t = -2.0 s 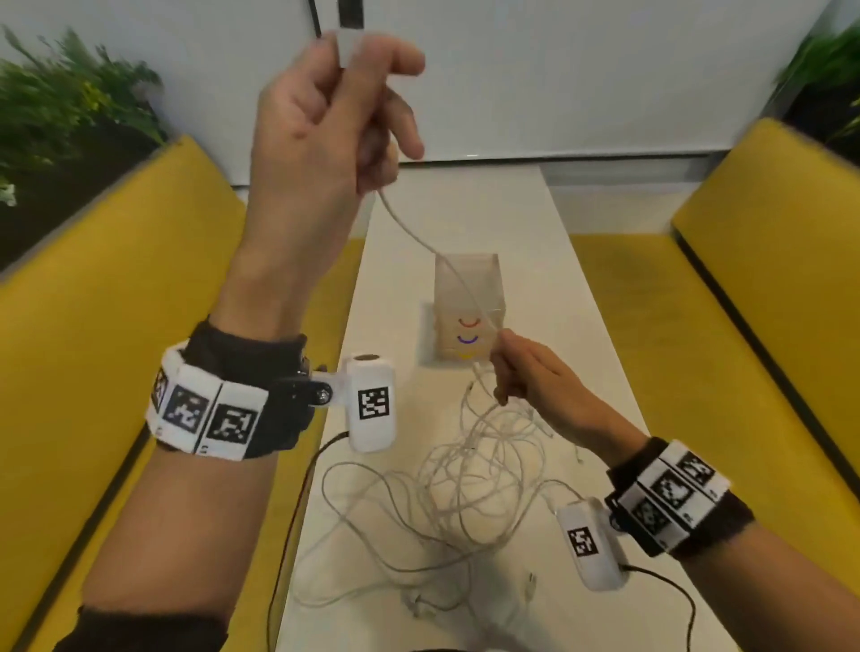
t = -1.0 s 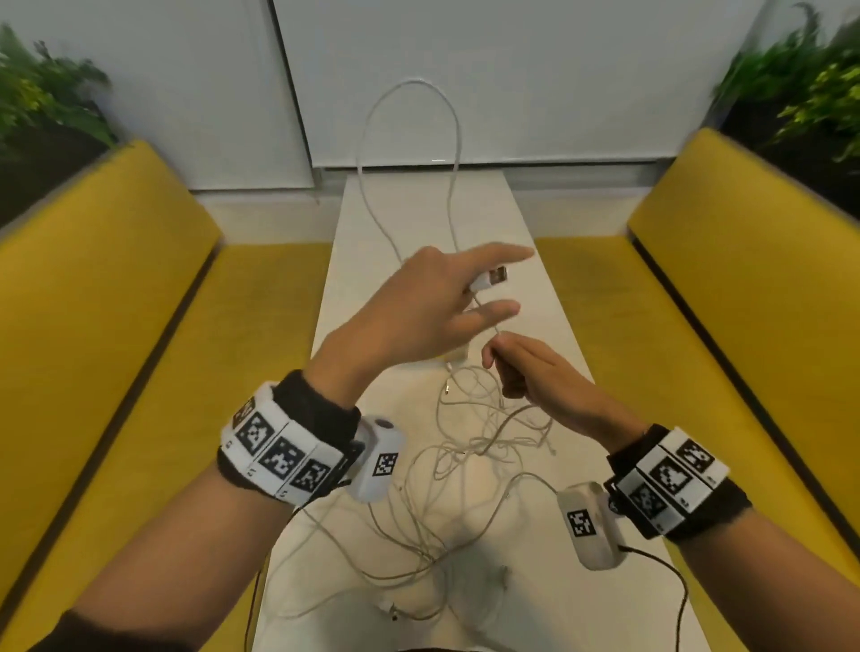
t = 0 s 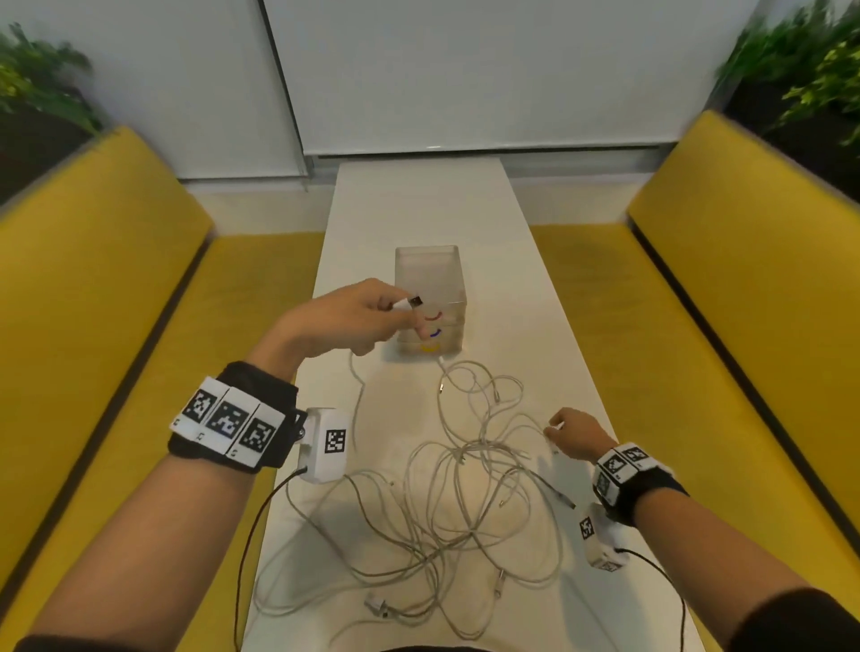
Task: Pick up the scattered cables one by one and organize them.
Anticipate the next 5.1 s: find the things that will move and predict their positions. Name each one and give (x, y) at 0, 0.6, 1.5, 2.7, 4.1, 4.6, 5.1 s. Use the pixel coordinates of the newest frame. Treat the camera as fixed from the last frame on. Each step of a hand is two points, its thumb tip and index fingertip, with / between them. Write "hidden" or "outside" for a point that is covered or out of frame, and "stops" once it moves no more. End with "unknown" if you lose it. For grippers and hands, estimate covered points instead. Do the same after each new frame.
bunch of white charging cables: (450, 491) (463, 464) (460, 453) (444, 441) (432, 437) (442, 428) (445, 423)
left hand: (422, 316)/(428, 339) (469, 317)/(471, 307) (404, 165)/(391, 175) (382, 152)/(365, 110) (280, 50)/(291, 123) (467, 251)/(476, 223) (472, 282)/(441, 315)
right hand: (545, 427)/(553, 425) (511, 349)/(514, 350) (489, 324)/(496, 353) (477, 345)/(480, 368) (496, 393)/(492, 399) (482, 320)/(483, 344) (478, 332)/(470, 344)

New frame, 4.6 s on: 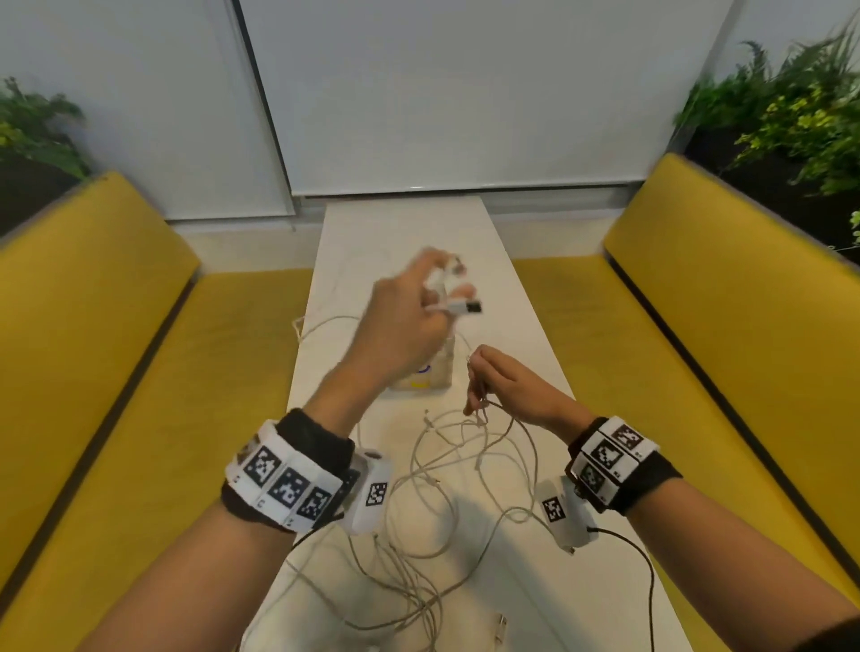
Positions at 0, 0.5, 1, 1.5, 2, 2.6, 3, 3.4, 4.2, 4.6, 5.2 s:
bunch of white charging cables: (437, 470) (440, 465) (427, 478) (436, 496) (420, 499) (455, 446) (426, 443) (441, 435) (473, 403) (447, 390) (471, 402)
left hand: (457, 297)/(464, 271) (462, 324)/(433, 357) (460, 305)/(443, 342) (384, 305)/(372, 296) (396, 316)/(407, 320) (476, 284)/(477, 288) (396, 211)/(406, 234) (299, 143)/(320, 165) (475, 317)/(468, 322) (349, 180)/(316, 182) (471, 342)/(469, 352)
right hand: (472, 359)/(474, 383) (469, 372)/(461, 384) (468, 374)/(458, 343) (550, 464)/(535, 471) (529, 476)/(541, 477) (481, 271)/(482, 271) (418, 328)/(414, 316) (437, 353)/(432, 366) (461, 335)/(472, 356) (482, 373)/(509, 399) (466, 346)/(487, 368)

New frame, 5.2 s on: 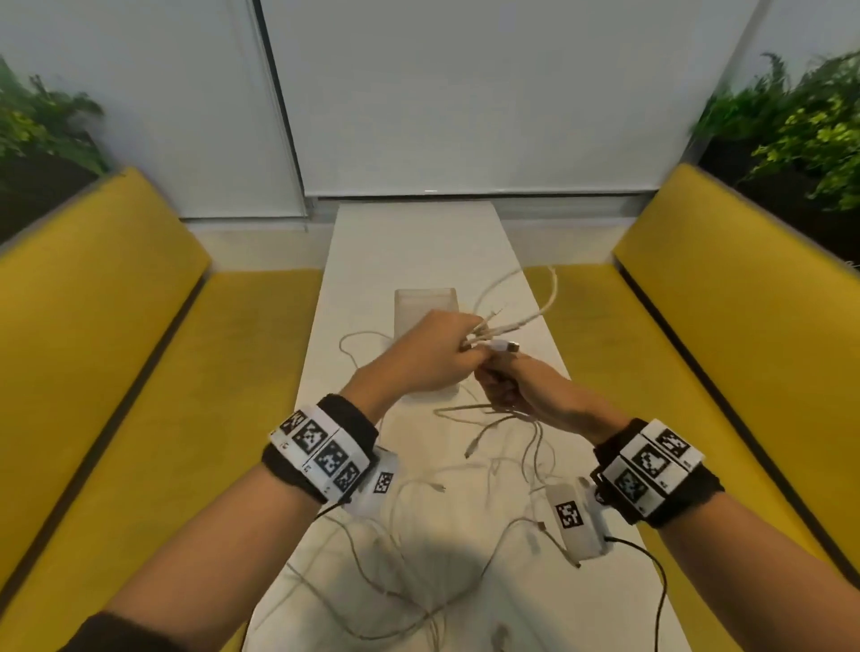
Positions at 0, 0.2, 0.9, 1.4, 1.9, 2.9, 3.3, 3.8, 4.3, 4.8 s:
bunch of white charging cables: (484, 410) (480, 418) (460, 377) (460, 388) (442, 508) (477, 467) (442, 475) (425, 491) (405, 497) (399, 496)
left hand: (485, 349)/(483, 359) (480, 331)/(446, 349) (313, 158)/(302, 189) (240, 123)/(267, 167) (421, 293)/(426, 306) (511, 313)/(515, 343) (326, 182)/(351, 210) (469, 257)/(443, 284) (402, 258)/(405, 287) (406, 299)/(404, 316)
right hand: (480, 354)/(501, 376) (474, 363)/(499, 383) (510, 390)/(518, 427) (498, 437)/(499, 450) (583, 531)/(566, 526) (506, 341)/(501, 319) (503, 365)/(517, 391) (530, 388)/(525, 407) (484, 462)/(490, 472) (478, 465)/(486, 475)

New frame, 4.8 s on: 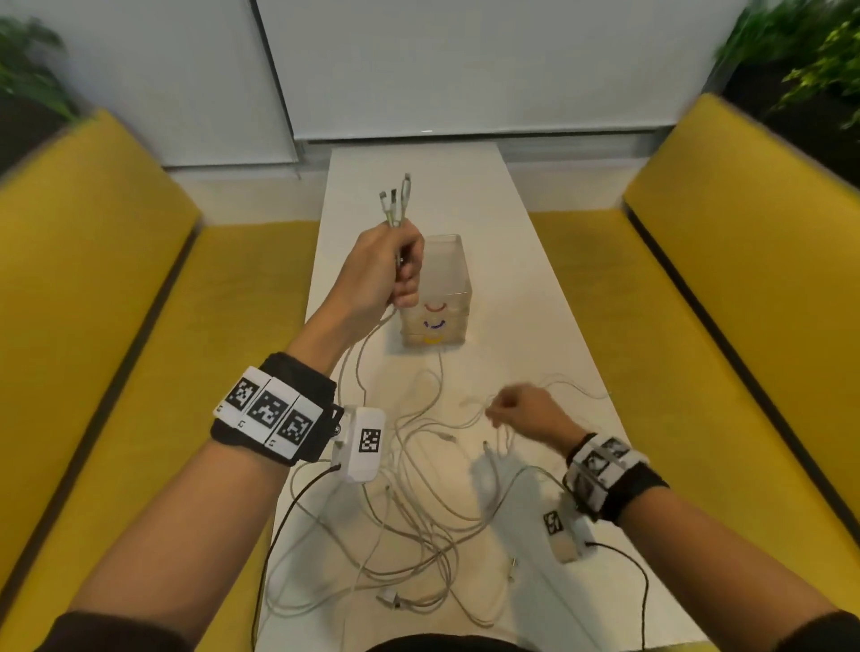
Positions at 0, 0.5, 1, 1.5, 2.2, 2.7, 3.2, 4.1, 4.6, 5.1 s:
bunch of white charging cables: (410, 444) (466, 404) (439, 403) (454, 388) (431, 397) (419, 416) (427, 416) (429, 403) stops
left hand: (412, 240)/(411, 258) (489, 216)/(501, 253) (256, 82)/(298, 121) (529, 306)/(499, 331) (354, 140)/(353, 172) (391, 165)/(391, 207) (451, 205)/(447, 249) (480, 268)/(488, 264) (474, 285)/(459, 248) (472, 236)/(463, 229)
right hand: (487, 413)/(495, 422) (495, 280)/(496, 303) (524, 350)/(562, 378) (507, 330)/(517, 354) (530, 369)/(545, 408) (566, 475)/(584, 441) (569, 496)/(576, 487) (571, 499)/(575, 487) (571, 501)/(574, 487) (561, 506)/(569, 497)

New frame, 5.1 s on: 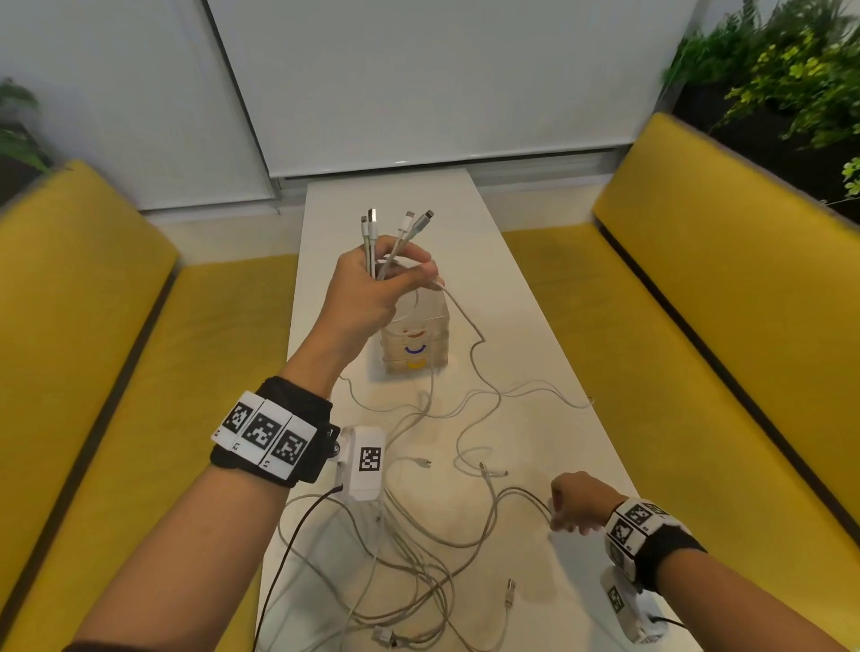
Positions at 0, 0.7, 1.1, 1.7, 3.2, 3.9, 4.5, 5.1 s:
bunch of white charging cables: (410, 430) (409, 429) (428, 433) (445, 430) (444, 430) (417, 414) (424, 432) (443, 430)
left hand: (435, 266)/(427, 260) (387, 231)/(406, 269) (442, 280)/(424, 319) (476, 304)/(476, 329) (491, 321)/(467, 342) (278, 175)/(293, 203) (387, 242)/(379, 273) (451, 265)/(435, 300)
right hand: (552, 524)/(559, 514) (557, 534)/(562, 525) (517, 407)/(522, 411) (466, 324)/(472, 318) (472, 355)/(495, 381) (556, 363)/(566, 394) (583, 550)/(556, 542) (516, 391)/(505, 378)

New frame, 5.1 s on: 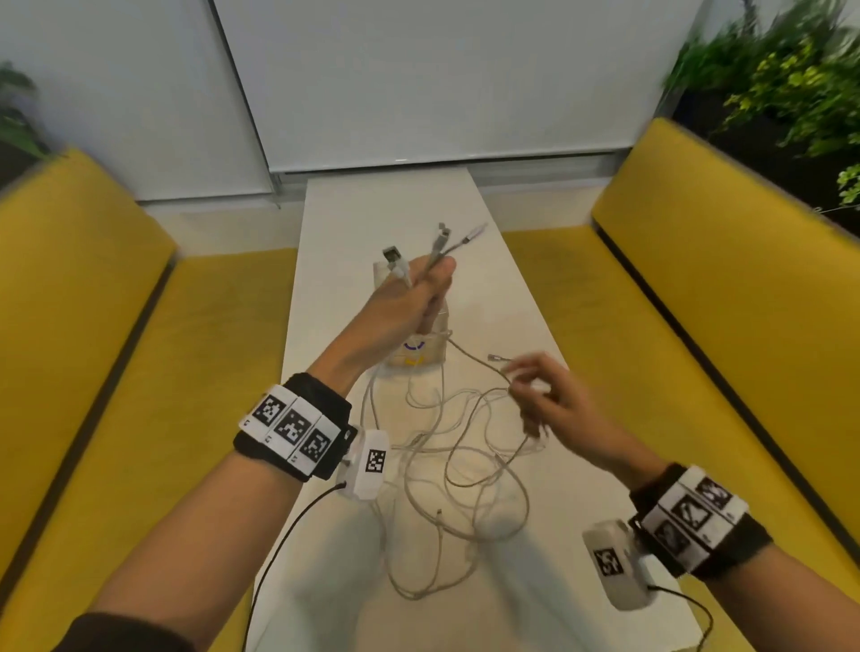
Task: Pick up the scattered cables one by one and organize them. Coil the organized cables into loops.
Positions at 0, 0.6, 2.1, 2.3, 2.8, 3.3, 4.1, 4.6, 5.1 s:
bunch of white charging cables: (443, 423) (465, 410) (417, 404) (428, 409) (417, 401) (455, 391) (397, 323) (430, 351) (447, 348)
left hand: (454, 260)/(438, 294) (489, 287)/(490, 271) (349, 175)/(358, 200) (373, 191)/(374, 212) (334, 163)/(348, 212) (489, 238)/(496, 259) (190, 53)/(236, 88) (406, 172)/(407, 214) (368, 157)/(360, 219)
right hand: (515, 387)/(505, 374) (478, 273)/(486, 239) (534, 507)/(543, 491) (525, 532)/(542, 526) (567, 427)/(571, 430) (484, 250)/(477, 237) (526, 338)/(564, 361) (456, 339)/(511, 229) (408, 338)/(429, 344)

